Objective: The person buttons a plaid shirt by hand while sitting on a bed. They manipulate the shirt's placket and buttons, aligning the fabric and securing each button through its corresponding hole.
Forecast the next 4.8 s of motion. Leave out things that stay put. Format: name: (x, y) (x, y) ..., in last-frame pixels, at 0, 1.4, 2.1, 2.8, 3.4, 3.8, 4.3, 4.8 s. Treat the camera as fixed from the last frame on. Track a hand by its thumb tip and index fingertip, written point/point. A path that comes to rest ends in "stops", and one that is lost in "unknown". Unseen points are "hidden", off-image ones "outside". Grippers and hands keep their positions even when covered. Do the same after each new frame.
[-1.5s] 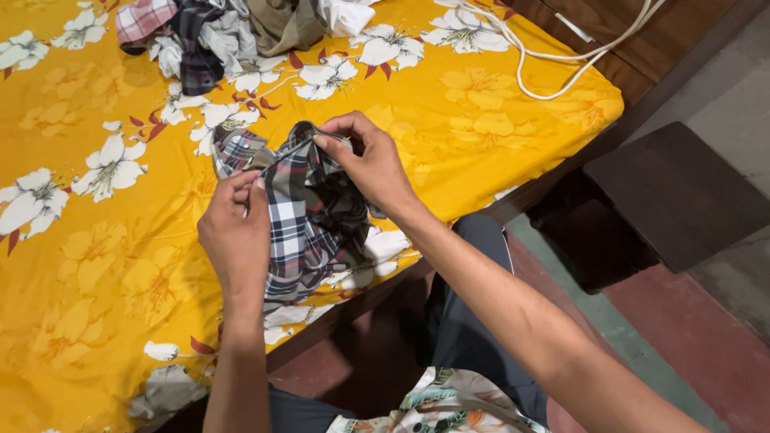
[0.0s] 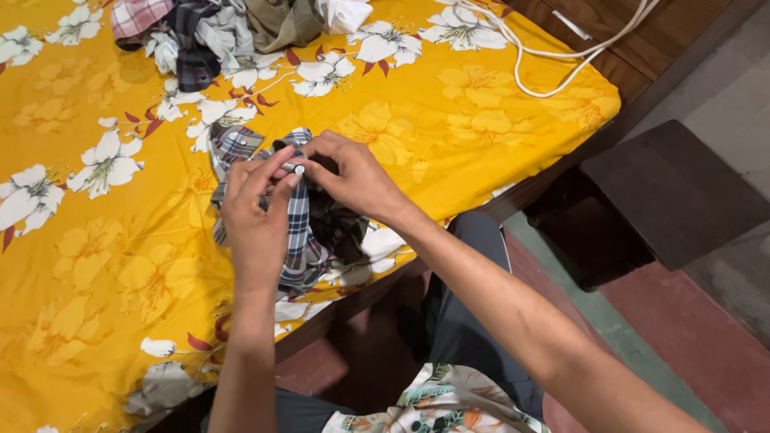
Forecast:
left hand: (298, 181)/(292, 153) (237, 169)/(223, 165) (194, 187)/(195, 177) (286, 180)/(281, 173) (298, 187)/(289, 178) (286, 182)/(284, 176) stops
right hand: (303, 167)/(304, 160) (313, 170)/(311, 175) (330, 131)/(327, 158) (307, 170)/(301, 166) (307, 173)/(300, 168) (303, 175)/(301, 176) (301, 186)/(303, 191) (305, 183)/(306, 178)

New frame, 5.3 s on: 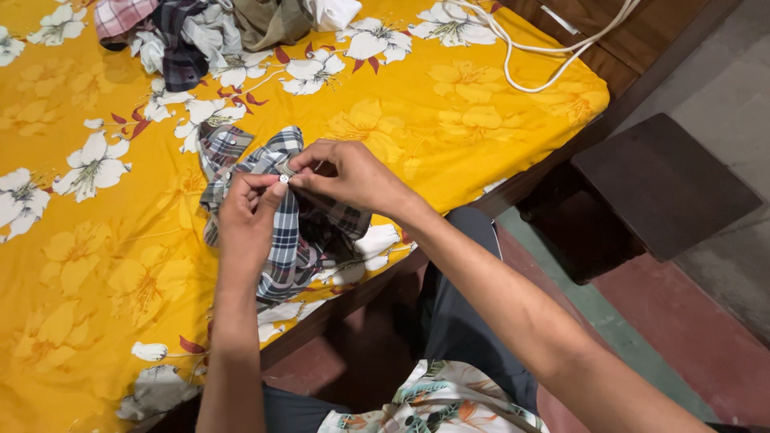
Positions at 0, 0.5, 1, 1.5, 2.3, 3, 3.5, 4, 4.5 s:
olive and navy plaid shirt: (289, 214) (285, 215) (287, 215) (295, 217) (291, 214) (286, 214) (286, 213) (281, 211) (292, 232)
left hand: (282, 185)/(276, 183) (279, 182)/(273, 178) (289, 185)/(275, 178) (285, 169)/(271, 175) (283, 184)/(260, 162) (263, 183)/(242, 156) (266, 182)/(259, 172) (239, 194)/(220, 159) (252, 196)/(243, 171)
right hand: (297, 180)/(294, 169) (290, 183)/(287, 162) (301, 182)/(292, 169) (295, 167)/(299, 156) (301, 182)/(292, 162) (287, 180)/(271, 152) (280, 180)/(276, 157) (309, 135)/(300, 131) (302, 151)/(309, 149)

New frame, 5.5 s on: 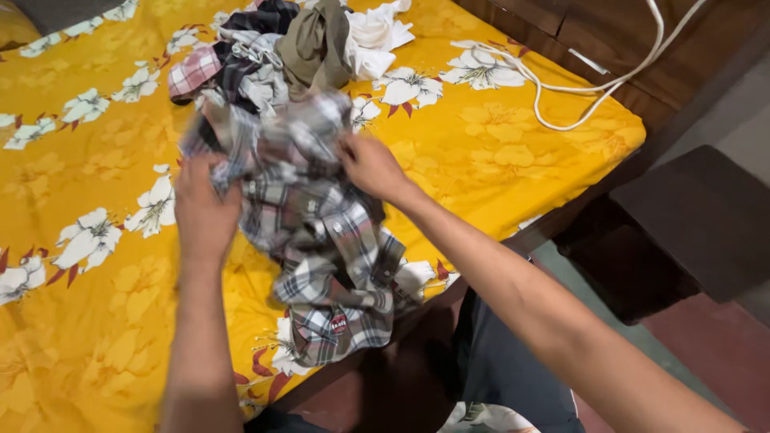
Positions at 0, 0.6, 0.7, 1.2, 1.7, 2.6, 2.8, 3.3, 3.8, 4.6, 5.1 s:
olive and navy plaid shirt: (313, 223) (317, 255) (319, 253) (322, 259) (317, 252) (284, 196) (283, 207) (248, 195) (254, 200) (237, 207) (239, 214)
left hand: (237, 184)/(220, 159) (290, 248)/(263, 207) (282, 243)/(259, 206) (251, 244)/(242, 235) (247, 228)/(230, 215) (126, 177)/(86, 169) (307, 253)/(280, 244) (148, 255)/(140, 235) (254, 259)/(262, 247) (251, 235)/(247, 223) (278, 195)/(279, 208)
right hand: (341, 153)/(343, 152) (321, 225)/(313, 191) (332, 236)/(324, 216) (323, 199)/(321, 174) (297, 158)/(292, 156) (345, 74)/(335, 78) (353, 153)/(373, 143) (355, 108)/(342, 121) (344, 205)/(342, 174) (306, 164)/(311, 170) (299, 160)/(298, 162)

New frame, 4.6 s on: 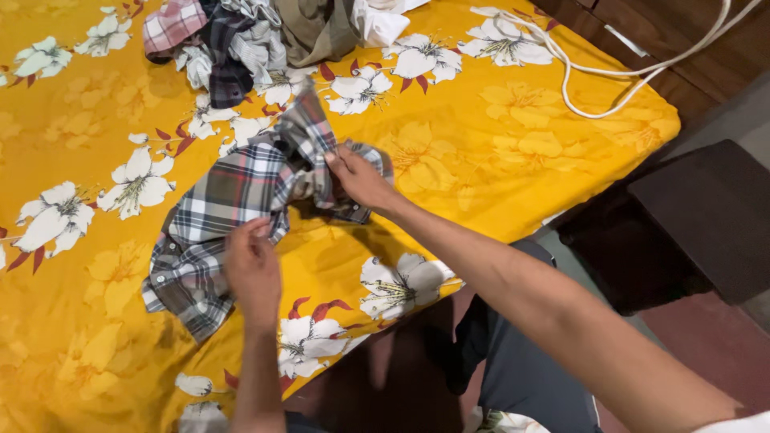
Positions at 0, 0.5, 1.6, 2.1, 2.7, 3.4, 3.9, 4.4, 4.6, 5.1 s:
olive and navy plaid shirt: (250, 204) (253, 214) (278, 219) (281, 223) (284, 229) (274, 229) (275, 228) (279, 231) (282, 228) (275, 226)
left hand: (266, 237)/(262, 224) (299, 195)/(298, 208) (291, 203)/(297, 203) (302, 252)/(294, 227) (256, 259)/(264, 257) (255, 272)/(245, 260) (302, 275)/(281, 258) (306, 285)/(307, 260) (326, 285)/(331, 263) (273, 272)/(257, 255)
right hand: (328, 158)/(332, 164) (322, 154)/(318, 155) (351, 268)/(376, 208) (369, 217)/(359, 187) (377, 320)/(339, 273) (371, 281)/(344, 261) (351, 258)/(328, 230) (318, 231)/(309, 203) (315, 239)/(309, 227) (319, 288)/(297, 265)

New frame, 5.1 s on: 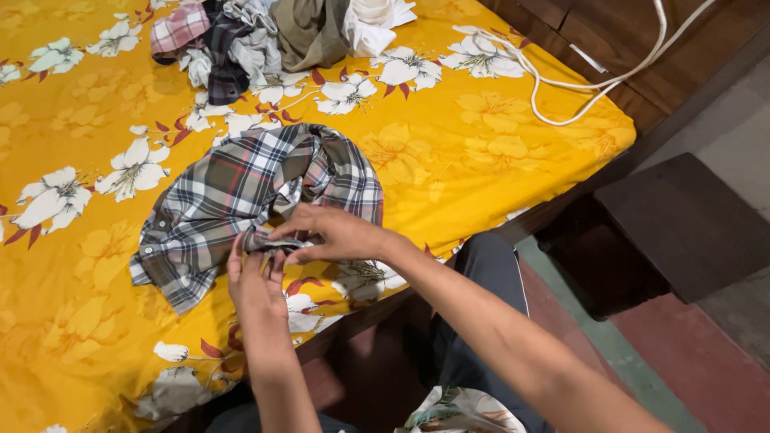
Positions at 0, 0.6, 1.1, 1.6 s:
left hand: (255, 249)/(241, 234) (317, 257)/(305, 222) (296, 242)/(276, 254) (285, 249)/(267, 253)
right hand: (293, 258)/(274, 237) (311, 200)/(308, 193) (303, 211)/(305, 205) (298, 221)/(298, 208)

